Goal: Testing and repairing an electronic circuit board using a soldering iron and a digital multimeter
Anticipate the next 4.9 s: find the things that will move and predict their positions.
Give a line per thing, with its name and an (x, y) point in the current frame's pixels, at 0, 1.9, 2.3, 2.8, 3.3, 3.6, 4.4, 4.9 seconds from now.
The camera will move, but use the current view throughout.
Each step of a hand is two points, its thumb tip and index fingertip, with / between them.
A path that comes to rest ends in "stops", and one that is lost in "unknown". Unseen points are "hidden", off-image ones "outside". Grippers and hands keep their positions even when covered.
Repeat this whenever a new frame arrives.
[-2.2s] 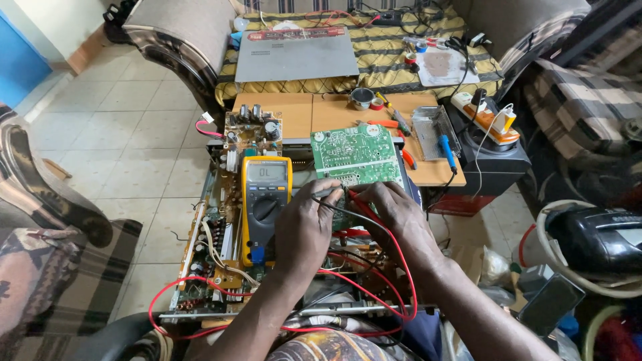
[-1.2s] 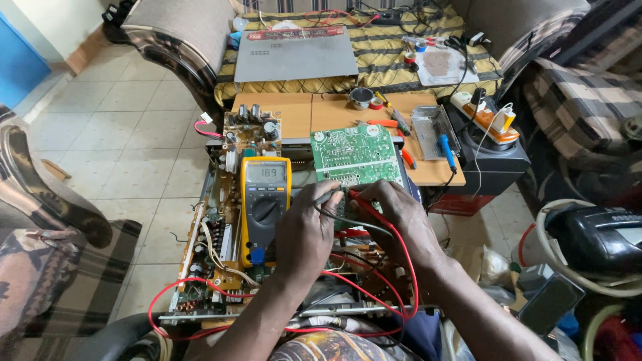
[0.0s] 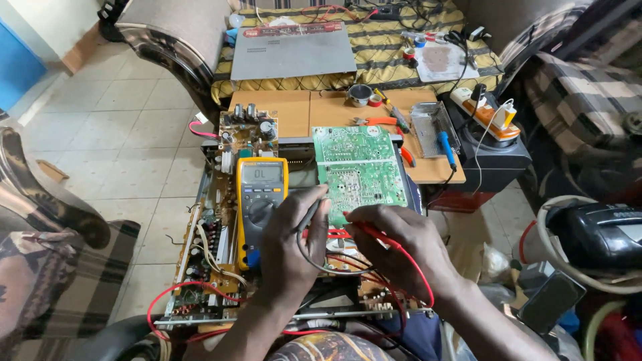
red multimeter probe: (371, 232) hidden (310, 278) stops
thin solder wire: hidden hidden (266, 273) (291, 227) (304, 218) (311, 217) (294, 234) (283, 245)
left hand: (329, 202)/(329, 186) (341, 294)/(297, 294) (298, 262)/(296, 276) (305, 264)/(291, 283) (312, 262)/(297, 278) (317, 260)/(295, 279) unknown
right hand: (356, 230)/(352, 217) (331, 237)/(329, 232) (364, 227)/(361, 214) (349, 195)/(393, 159) (297, 192)/(358, 141) (299, 194)/(363, 145) (412, 167)/(364, 147) (430, 191)/(364, 164)

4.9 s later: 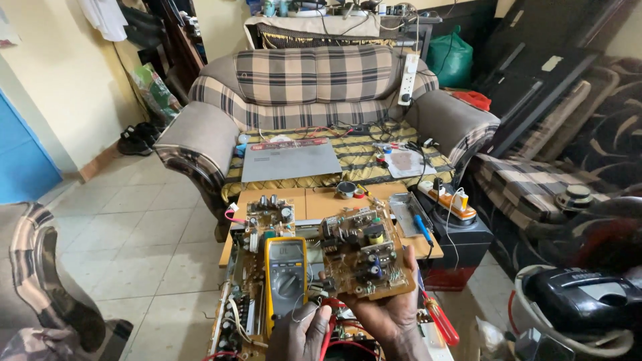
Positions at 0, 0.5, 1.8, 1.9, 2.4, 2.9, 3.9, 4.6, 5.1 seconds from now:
green and brown circuit board: (365, 253) (363, 256) (360, 266) (360, 269) (359, 289) (358, 293) (352, 271) (348, 271) (358, 266)
thin solder wire: (304, 309) (301, 303) (298, 251) (298, 255) (300, 268) (296, 266) hidden hidden hidden
left hand: (327, 310)/(320, 327) (328, 308)/(323, 334) (299, 261)/(314, 272) (295, 255)/(307, 255) (304, 283)/(307, 270) (310, 301)/(309, 275) (293, 274)/(305, 263) (304, 287)/(308, 282) (312, 301)/(312, 324)
right hand: (410, 246)/(364, 235) (408, 251)/(358, 243) (391, 249)/(366, 248) (391, 254)/(367, 254) (406, 285)/(402, 279) (398, 281)/(393, 275) (392, 246)/(360, 246) (399, 253)/(369, 253) (405, 245)/(375, 243)

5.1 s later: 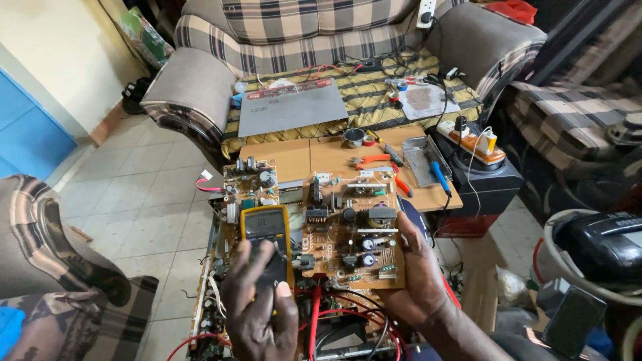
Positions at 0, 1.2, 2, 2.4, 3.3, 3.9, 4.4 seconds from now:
green and brown circuit board: (351, 233) (349, 235) (335, 230) (328, 226) (329, 231) stops
left hand: (281, 287)/(284, 311) (287, 262)/(295, 246) (308, 264)/(287, 242) (303, 259)/(285, 237) (302, 256)/(290, 240) (309, 256)/(287, 239) (309, 257)/(287, 240)
right hand: (399, 213)/(365, 211) (393, 215)/(357, 214) (380, 219)/(349, 234) (353, 257)/(353, 214) (371, 252)/(359, 222) (375, 247)/(362, 223) (370, 246)/(366, 226)

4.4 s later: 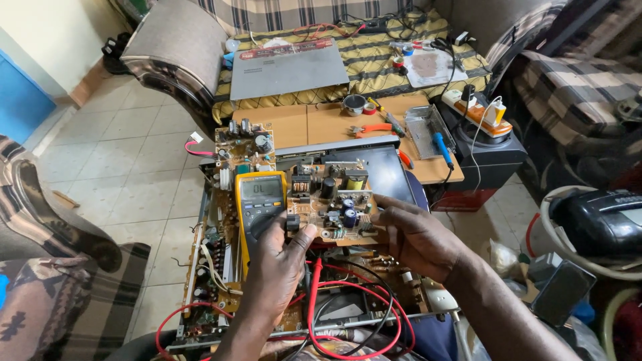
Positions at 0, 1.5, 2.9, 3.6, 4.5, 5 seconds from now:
left hand: (311, 227)/(286, 209) (309, 227)/(280, 210) (306, 228)/(280, 206) stops
right hand: (375, 217)/(369, 197) (376, 220)/(368, 199) (373, 217)/(370, 194) (372, 220)/(372, 188) (376, 208)/(376, 186) (369, 208)/(381, 208)

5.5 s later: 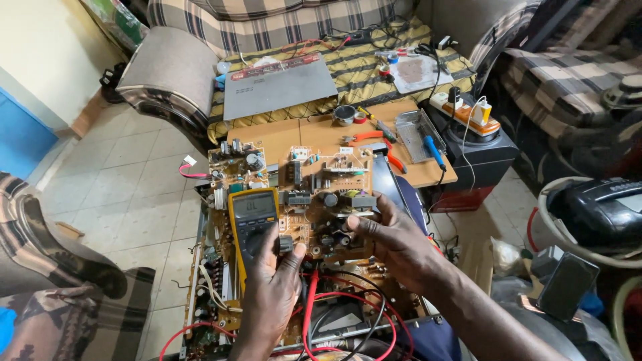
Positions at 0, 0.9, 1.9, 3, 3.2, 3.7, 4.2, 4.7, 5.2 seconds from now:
green and brown circuit board: (327, 203) (327, 207) (327, 207) (329, 218) (329, 220) (330, 213) (333, 203) (350, 196) (363, 187)
left hand: (299, 250)/(270, 222) (300, 250)/(272, 220) (301, 251)/(273, 224) (306, 252)/(283, 227) (306, 252)/(279, 229) (307, 255)/(280, 227) (305, 253)/(277, 233) (285, 242)/(294, 224) (243, 226)/(265, 241)
right hand: (351, 222)/(347, 201) (352, 219)/(353, 199) (353, 223)/(354, 209) (350, 213)/(347, 214) (351, 215)/(355, 222) (352, 215)/(345, 201) (355, 223)/(353, 184) (377, 199)/(372, 187) (376, 224)/(396, 185)

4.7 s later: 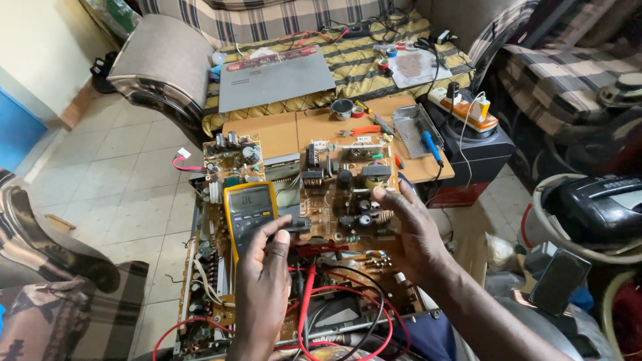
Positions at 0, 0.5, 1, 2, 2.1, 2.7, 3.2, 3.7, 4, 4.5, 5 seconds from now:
green and brown circuit board: (348, 191) (362, 181) (359, 184) (351, 189) (350, 190) (318, 187) (282, 222) stops
left hand: (282, 236)/(291, 218) (239, 220)/(262, 235) (309, 267)/(313, 252) (358, 271)/(357, 268) (329, 219)/(324, 208) (288, 193)/(298, 184) (263, 256)/(273, 232) (264, 278)/(270, 262) (260, 278)/(265, 263) (264, 278)/(267, 266) (294, 241)/(293, 229)
right hand: (377, 193)/(371, 181) (374, 218)/(396, 179) (397, 219)/(391, 179) (366, 237)/(379, 194) (355, 242)/(376, 194) (336, 257)/(331, 194) (297, 282)/(307, 236) (299, 282)/(325, 200) (296, 285)/(323, 204) (295, 287)/(322, 204) (298, 290)/(313, 204)

